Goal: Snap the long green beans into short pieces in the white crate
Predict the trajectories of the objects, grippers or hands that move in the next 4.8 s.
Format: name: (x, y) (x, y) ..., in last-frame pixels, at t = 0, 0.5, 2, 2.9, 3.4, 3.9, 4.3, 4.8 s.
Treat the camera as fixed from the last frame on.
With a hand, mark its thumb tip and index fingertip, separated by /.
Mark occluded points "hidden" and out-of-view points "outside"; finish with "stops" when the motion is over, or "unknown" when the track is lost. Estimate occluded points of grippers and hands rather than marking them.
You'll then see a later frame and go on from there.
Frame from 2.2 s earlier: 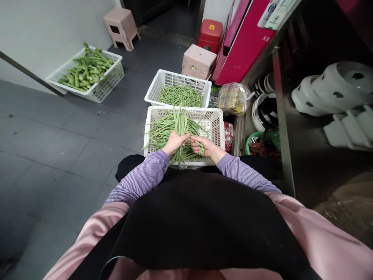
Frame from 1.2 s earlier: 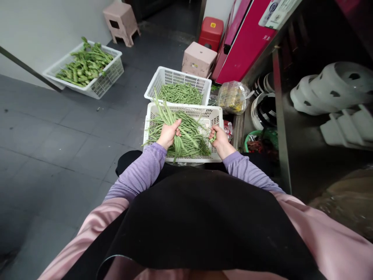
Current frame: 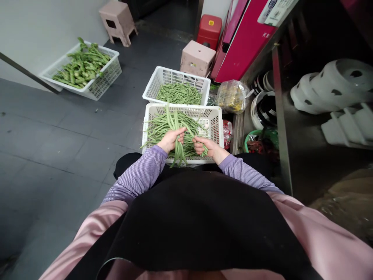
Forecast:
bunch of long green beans: (177, 135) (181, 130) (171, 130) (166, 127) (164, 125) (171, 129) (173, 131) (177, 131)
left hand: (190, 128)/(186, 132) (193, 132)/(187, 132) (178, 125)/(178, 121) (176, 121)/(177, 123) (176, 122)/(175, 121) (186, 131)/(183, 129) (184, 128)/(182, 128) (190, 131)/(186, 131)
right hand: (191, 136)/(195, 142) (201, 129)/(203, 135) (202, 90)/(201, 92) (200, 141)/(202, 147) (209, 129)/(213, 140) (209, 130)/(211, 134) (193, 145)/(194, 153) (199, 132)/(202, 134)

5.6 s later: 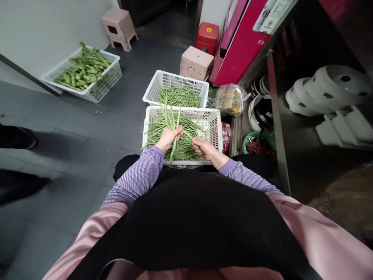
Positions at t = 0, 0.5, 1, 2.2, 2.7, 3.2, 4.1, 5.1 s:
bunch of long green beans: (174, 131) (188, 144) (186, 145) (170, 143) (170, 146) (175, 145) (166, 134) (192, 153)
handful of short bean pieces: (200, 151) (199, 150) (198, 149) (199, 161) (210, 144) (198, 161) (196, 147) hidden
left hand: (184, 127)/(181, 129) (187, 149)/(188, 148) (184, 146)/(183, 147) (173, 138)/(172, 135) (172, 138)/(173, 137) (180, 140)/(180, 141) (174, 128)/(173, 132) (195, 155)/(191, 154)
right hand: (188, 137)/(194, 143) (185, 148)/(189, 146) (193, 148)/(198, 148) (191, 166)/(199, 165) (200, 144)/(205, 148) (188, 155)/(195, 158) (188, 137)/(192, 144) (188, 143)/(193, 145)

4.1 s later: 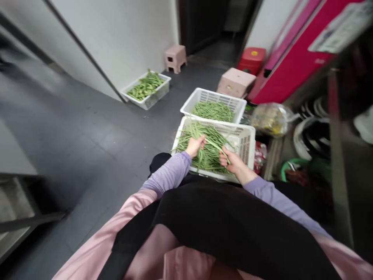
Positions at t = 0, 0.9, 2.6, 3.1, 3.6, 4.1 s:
bunch of long green beans: (199, 140) (220, 164) (217, 148) (212, 142) (203, 139) (202, 138)
handful of short bean pieces: (226, 159) hidden hidden (225, 160) (221, 167) (231, 157)
left hand: (208, 136)/(206, 140) (224, 165)/(220, 164) (218, 152)/(217, 153) (217, 150)/(214, 149) (208, 127)/(209, 131) (212, 131)/(208, 136)

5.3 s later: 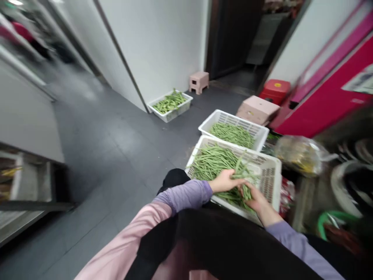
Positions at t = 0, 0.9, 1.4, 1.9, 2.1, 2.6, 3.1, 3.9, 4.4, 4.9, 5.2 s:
bunch of long green beans: (240, 176) (245, 195) (237, 189) (219, 157) (217, 153) (217, 157) (229, 165) (221, 157) (231, 165) (244, 177) (233, 166)
handful of short bean pieces: hidden hidden (253, 198) (243, 125) hidden hidden hidden hidden hidden hidden hidden
left hand: (246, 181)/(240, 181) (242, 197)/(243, 195) (233, 189)/(235, 188) (228, 153)/(228, 154) (224, 148)/(224, 149) (225, 152)/(223, 153) (238, 168)/(231, 169) (233, 155)/(226, 158) (242, 169)/(239, 171) (251, 180)/(243, 179) (244, 170)/(237, 169)

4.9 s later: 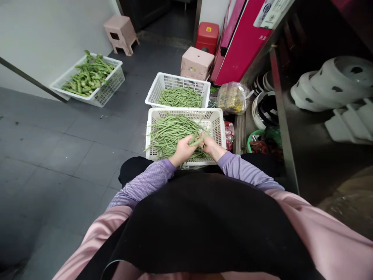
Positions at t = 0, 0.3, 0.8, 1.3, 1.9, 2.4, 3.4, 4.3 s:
bunch of long green beans: (195, 142) (184, 135) (191, 136) (169, 131) (172, 135) (176, 135) (181, 130) (188, 130)
handful of short bean pieces: (196, 146) (198, 147) (203, 141) (200, 161) (199, 152) (197, 146) stops
left hand: (200, 142)/(194, 143) (193, 134)/(188, 136) (195, 145)/(188, 142) (175, 117)/(175, 118) (176, 125)/(175, 122) (181, 131)/(181, 128) (192, 131)/(187, 134) (192, 137)/(188, 138)

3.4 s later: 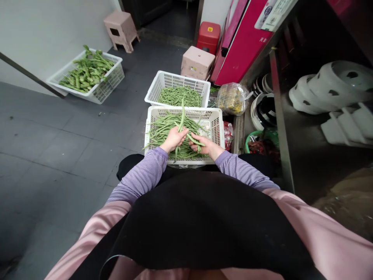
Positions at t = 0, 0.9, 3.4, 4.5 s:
bunch of long green beans: (181, 129) (188, 130) (184, 137) (186, 136)
handful of short bean pieces: (198, 145) (198, 143) (193, 155) (197, 156)
left hand: (191, 131)/(186, 133) (191, 137)/(187, 137) (188, 140)/(189, 141) (192, 142)/(189, 144)
right hand: (190, 133)/(192, 139) (189, 132)/(192, 136) (185, 150)/(188, 151) (190, 150)/(193, 149)

